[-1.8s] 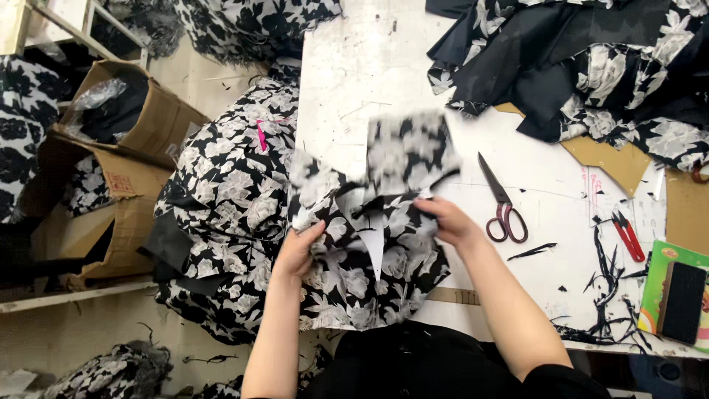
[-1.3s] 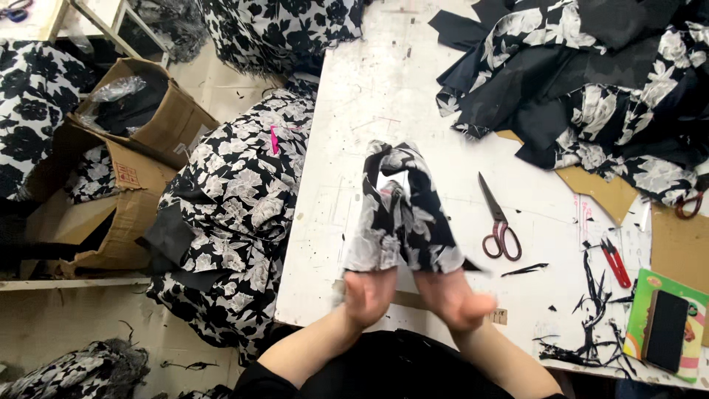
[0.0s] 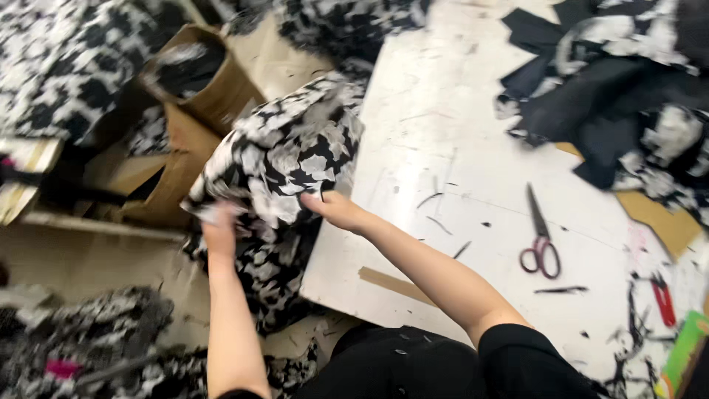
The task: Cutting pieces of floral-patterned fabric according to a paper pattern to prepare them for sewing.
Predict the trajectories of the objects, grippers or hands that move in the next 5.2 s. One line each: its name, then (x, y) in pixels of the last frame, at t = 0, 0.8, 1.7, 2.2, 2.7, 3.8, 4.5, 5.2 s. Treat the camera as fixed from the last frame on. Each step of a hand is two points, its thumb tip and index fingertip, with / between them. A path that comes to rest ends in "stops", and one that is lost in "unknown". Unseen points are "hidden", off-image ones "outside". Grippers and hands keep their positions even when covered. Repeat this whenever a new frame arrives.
floral fabric garment piece with black lining: (277, 183) (348, 207) (348, 207) hidden hidden hidden hidden hidden
floral fabric garment piece with black lining: hidden hidden (491, 180) (408, 216) (401, 220) (436, 224) (445, 228) (413, 134)
large scissors with maroon handles: (539, 238) (573, 280) (606, 293) stops
heap of black and floral fabric pieces: (615, 94) outside (676, 63) (702, 100) hidden (686, 106) outside outside
left hand: (227, 214)/(217, 213) (521, 155)/(506, 128) (455, 195)/(446, 210) (282, 191)/(293, 203) (431, 214)/(420, 183) (466, 245)/(449, 226) (352, 227)/(341, 218) (473, 119)/(462, 138)
right hand: (314, 191)/(310, 196) (559, 293)/(574, 284) (516, 193)/(564, 161) (517, 233)/(506, 204) unknown

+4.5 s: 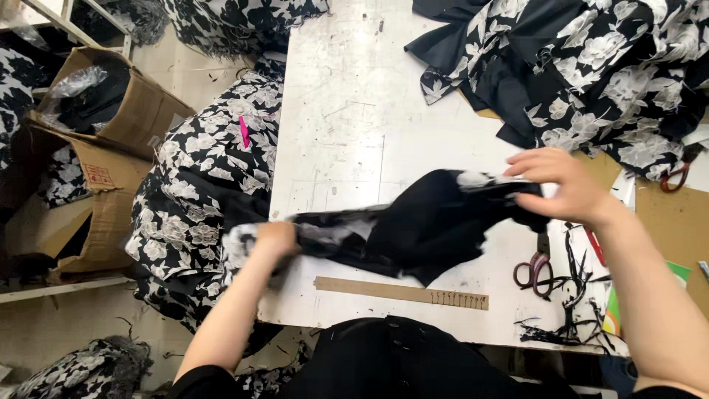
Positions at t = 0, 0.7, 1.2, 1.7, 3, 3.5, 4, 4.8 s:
floral fabric garment piece with black lining: (388, 231) (332, 148) (375, 170) (368, 187) (380, 188) (434, 93) (441, 135) (417, 122)
left hand: (301, 245)/(290, 237) (389, 119)/(385, 137) (344, 256)/(339, 231) (285, 262)/(287, 250) (223, 82)/(234, 83) (303, 94)/(260, 97) (403, 209)/(394, 208) (368, 187)/(390, 193)
right hand: (510, 200)/(506, 188) (358, 295)/(343, 284) (402, 221)/(384, 213) (476, 167)/(476, 165) (516, 94)/(515, 68) (422, 260)/(423, 219) (431, 252)/(448, 224) (457, 221)/(458, 198)

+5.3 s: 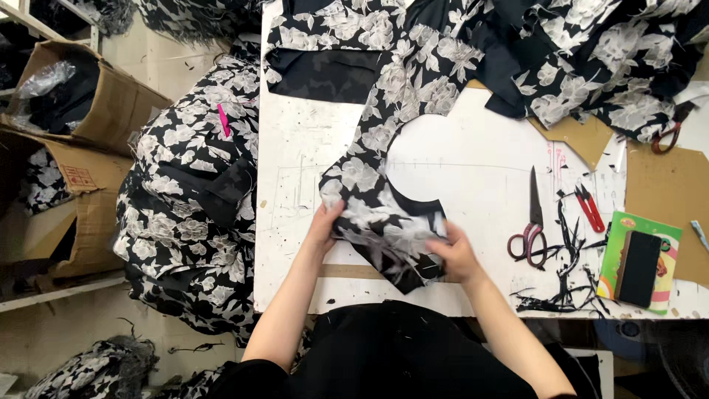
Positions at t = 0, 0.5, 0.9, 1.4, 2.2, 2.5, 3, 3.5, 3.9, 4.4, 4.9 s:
floral fabric garment piece with black lining: (382, 127) (386, 134) (393, 129) (399, 132) (396, 124) (398, 120) (404, 120) (403, 142) stops
left hand: (346, 200)/(343, 192) (356, 222)/(344, 220) (368, 218)/(357, 213) (363, 229)/(340, 238) (408, 178)/(404, 139) (408, 175)/(403, 133) (412, 189)/(422, 164) (406, 212)/(403, 185) (407, 239)/(401, 202) (411, 222)/(408, 189) (417, 230)/(411, 186)
right hand: (418, 246)/(424, 228) (449, 262)/(446, 249) (463, 246)/(474, 242) (463, 281)/(484, 270) (428, 119)/(450, 104) (430, 102)/(439, 95) (371, 274)/(363, 249) (444, 271)/(454, 268) (429, 274)/(429, 270) (440, 270)/(443, 264) (443, 267)/(453, 264)

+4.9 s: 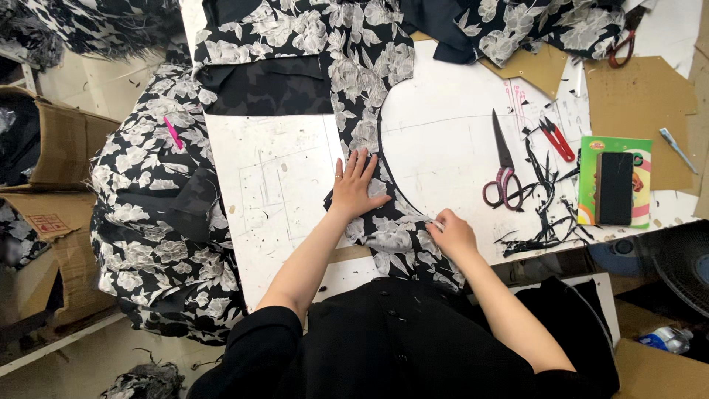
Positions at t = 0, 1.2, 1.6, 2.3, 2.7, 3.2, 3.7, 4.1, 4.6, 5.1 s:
large scissors with maroon handles: (505, 168) (423, 214) (416, 218) (405, 206) (396, 200) (386, 194) (382, 197) (376, 194) (370, 180) (371, 170)
left hand: (391, 199)/(376, 156) (395, 206)/(370, 161) (395, 206)/(369, 161) (395, 207)/(368, 161) (392, 208)/(366, 161) (386, 203)/(366, 159) (379, 204)/(368, 163) (375, 203)/(367, 164) (374, 207)/(367, 164) (371, 207)/(367, 163)
right hand: (424, 229)/(433, 224) (430, 245)/(439, 238) (421, 241)/(430, 246) (396, 225)/(417, 234) (385, 215)/(407, 230) (375, 208)/(394, 224) (371, 204)/(385, 226) (368, 197)/(378, 216) (365, 180)/(373, 201) (367, 170)/(370, 194)

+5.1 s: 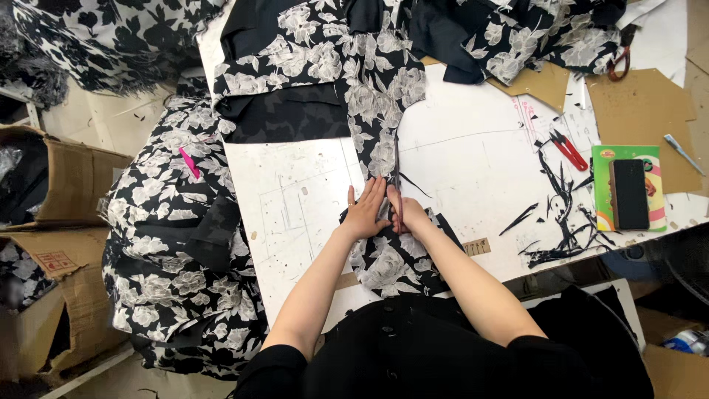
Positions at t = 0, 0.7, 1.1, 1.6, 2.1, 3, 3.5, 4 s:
floral fabric garment piece with black lining: (372, 133) (373, 130) (377, 145) (330, 200) (327, 237) (369, 288) (385, 276) (376, 291)
large scissors with maroon handles: (397, 186) (402, 174) (481, 181) (521, 214) stops
left hand: (391, 223)/(385, 180) (390, 224)/(386, 182) (364, 231)/(380, 217) (288, 213)/(273, 202) (386, 188)/(376, 189) (406, 279)/(409, 270) (408, 275)/(400, 256) (403, 274)/(399, 264)
right hand: (386, 187)/(389, 211) (386, 176)/(385, 198) (469, 172)/(459, 195) (419, 219)/(425, 195) (358, 252)/(353, 247) (427, 263)/(422, 259) (423, 255)/(414, 250) (413, 282)/(418, 265)

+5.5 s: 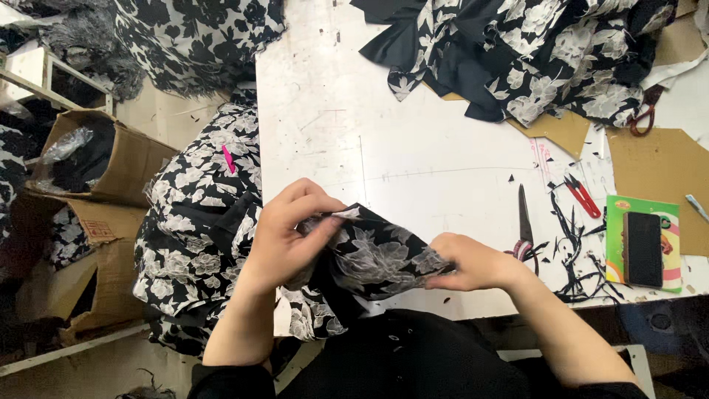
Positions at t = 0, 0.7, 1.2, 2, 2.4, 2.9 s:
floral fabric garment piece with black lining: (371, 260) (367, 171) (367, 179) (387, 208) (389, 211) (389, 199)
left hand: (339, 218)/(345, 210) (324, 133)/(313, 125) (351, 215)/(353, 203) (392, 202)/(390, 181) (393, 199)/(386, 174) (391, 200)/(383, 174)
right hand: (416, 283)/(422, 279) (412, 50)/(407, 7) (377, 229)/(388, 228) (436, 257)/(438, 257) (445, 233)/(453, 234) (418, 112)/(428, 113)

